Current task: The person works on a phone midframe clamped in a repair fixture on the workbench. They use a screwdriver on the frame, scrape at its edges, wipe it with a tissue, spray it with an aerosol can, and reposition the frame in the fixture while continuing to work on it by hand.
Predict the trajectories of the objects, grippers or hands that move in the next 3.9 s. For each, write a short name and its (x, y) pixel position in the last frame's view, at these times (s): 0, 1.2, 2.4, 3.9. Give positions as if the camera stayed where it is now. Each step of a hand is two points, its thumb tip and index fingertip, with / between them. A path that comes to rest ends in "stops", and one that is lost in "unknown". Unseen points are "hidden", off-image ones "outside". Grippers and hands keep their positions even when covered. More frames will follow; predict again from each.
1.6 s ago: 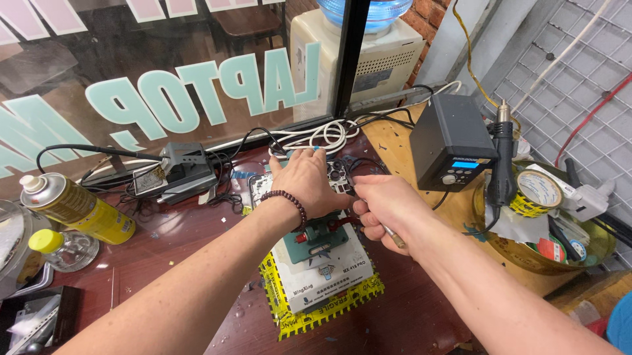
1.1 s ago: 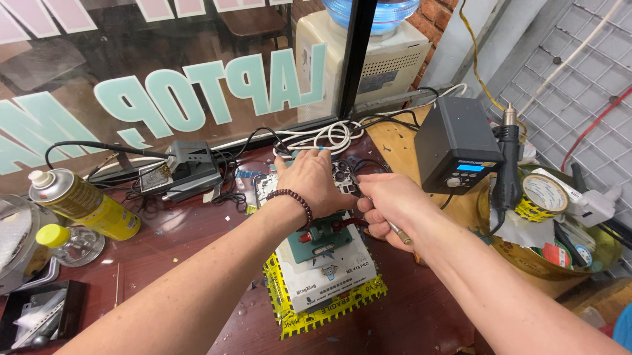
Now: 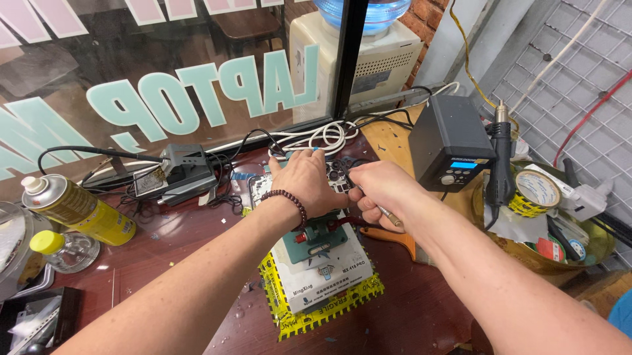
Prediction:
thin metal scraper knife: (383, 211) (364, 188) hidden hidden
left hand: (357, 203)/(317, 163) (320, 225)/(267, 164) (301, 227)/(241, 174) (305, 219)/(252, 185)
right hand: (353, 176)/(353, 184) (358, 191)/(352, 186) (349, 195)/(343, 188) (349, 195)/(333, 192)

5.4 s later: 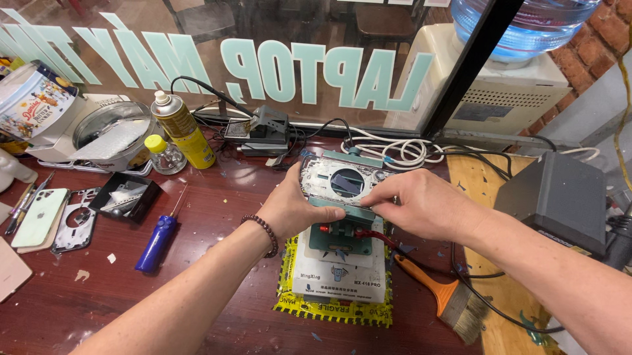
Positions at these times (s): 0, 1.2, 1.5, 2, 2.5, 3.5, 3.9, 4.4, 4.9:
thin metal scraper knife: (391, 200) (248, 237) (255, 257) (250, 253) stops
crumpled white tissue: hidden hidden hidden hidden outside outside outside (127, 170) (237, 178)
yellow aerosol can: (184, 132) (184, 132) (184, 132) (184, 132) (184, 132) (184, 132) (184, 132) (184, 132) (223, 138)
left hand: (341, 216)/(308, 165) (284, 235)/(285, 205) (266, 247)/(264, 225) (234, 231)/(235, 216) (93, 192)/(95, 190) (9, 208)/(11, 197) (28, 155)/(48, 155) (165, 167)/(174, 160) (233, 141)/(239, 102)
right hand: (377, 208)/(362, 200) (286, 203)/(287, 200) (283, 240)/(292, 238) (242, 197)/(250, 199) (63, 186)/(72, 192) (25, 158)/(26, 162) (65, 136)/(71, 131) (187, 158)/(194, 148) (284, 173)/(288, 172)

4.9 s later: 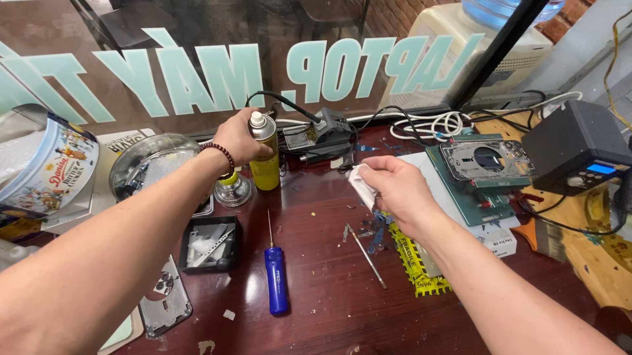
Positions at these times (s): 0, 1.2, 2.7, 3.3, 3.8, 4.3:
crumpled white tissue: (362, 186) hidden (520, 178) (434, 154) (467, 162) hidden
yellow aerosol can: (264, 153) (319, 164) (328, 158) stops
left hand: (274, 154)/(260, 112) (279, 165)/(266, 140) (449, 205)/(415, 140) (422, 200)/(385, 155) (405, 194)/(380, 155) (395, 188)/(382, 153)
right hand: (362, 171)/(358, 170) (312, 145)/(304, 141) (479, 171)/(475, 169) (407, 158)/(403, 154) (422, 174)/(420, 170) (429, 186)/(424, 181)

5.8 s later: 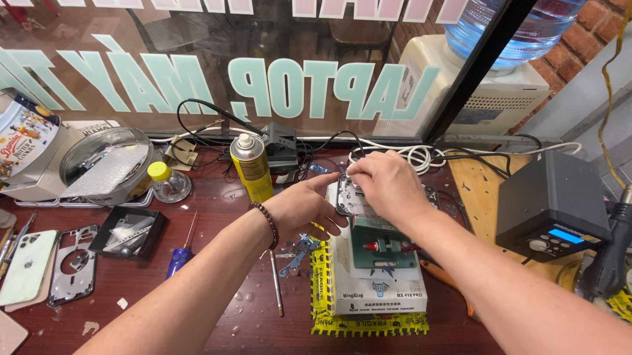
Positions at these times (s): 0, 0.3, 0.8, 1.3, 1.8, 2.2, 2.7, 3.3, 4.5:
crumpled white tissue: hidden hidden (360, 177) (401, 179) (441, 181) (432, 191) (395, 177) (404, 174) hidden
left hand: (334, 216)/(337, 177) (336, 216)/(345, 177) (338, 212)/(330, 180) (353, 208)/(334, 158) (395, 241)/(373, 163) (394, 244)/(377, 163) (393, 244)/(375, 162) (390, 245)/(371, 165) (366, 243)/(370, 162)
right hand: (351, 182)/(349, 178) (344, 183)/(344, 180) (359, 178)/(359, 176) (403, 182)/(398, 178) (433, 171)/(432, 167) (434, 189)/(431, 184) (409, 188)/(406, 179) (407, 176)/(411, 172) (393, 224)/(388, 216)

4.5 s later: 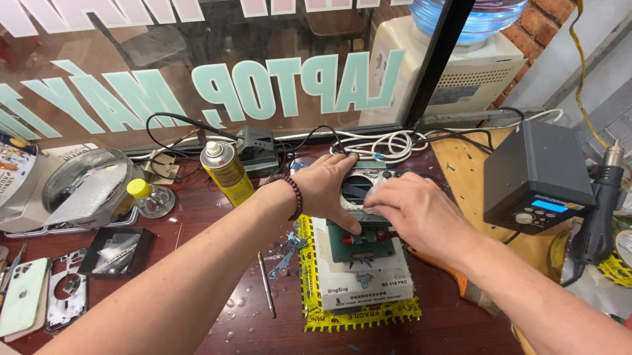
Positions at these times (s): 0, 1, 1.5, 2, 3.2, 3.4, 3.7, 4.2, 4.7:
crumpled white tissue: hidden hidden (413, 197) (435, 205) hidden hidden hidden hidden (324, 202)
left hand: (354, 235)/(351, 153) (353, 234)/(348, 156) (354, 236)/(351, 157) (353, 236)/(351, 157) (349, 235)/(350, 155) (329, 211)/(348, 160) (326, 185)/(347, 153) (306, 197)/(316, 182) (306, 192)/(310, 191)
right hand: (376, 214)/(371, 206) (393, 203)/(393, 200) (414, 206)/(412, 201) (438, 201)/(435, 197) (372, 206)/(369, 203) (351, 196)/(347, 195) (337, 197)/(333, 197) (331, 201)/(329, 199) (327, 182)/(317, 170)

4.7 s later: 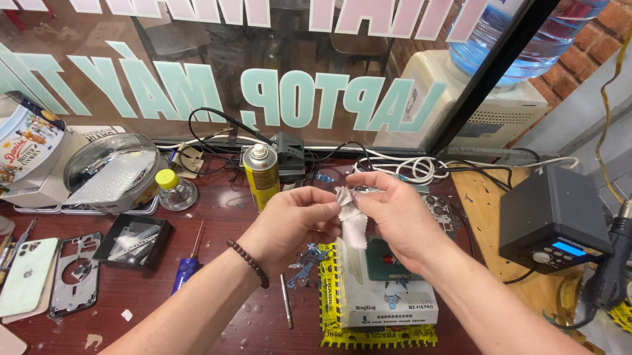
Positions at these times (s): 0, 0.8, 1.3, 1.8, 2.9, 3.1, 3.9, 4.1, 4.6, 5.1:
crumpled white tissue: (352, 217) (260, 151) (268, 148) (275, 145) (353, 183) (395, 184) (409, 196) (413, 199) (449, 198) (464, 201)
left hand: (337, 205)/(338, 204) (250, 171)/(251, 160) (251, 182)/(245, 169) (266, 191)/(265, 179) (364, 236)/(328, 184) (354, 234)/(318, 182) (390, 249)/(366, 178) (390, 251)/(362, 175) (398, 255)/(384, 181) (394, 255)/(380, 179)
right hand: (357, 198)/(347, 185) (265, 153)/(261, 145) (271, 161)/(262, 155) (284, 137)/(283, 128) (360, 191)/(357, 188) (402, 193)/(398, 189) (382, 191)/(378, 188) (437, 188)/(431, 183) (451, 191)/(452, 190) (464, 186)/(462, 187)

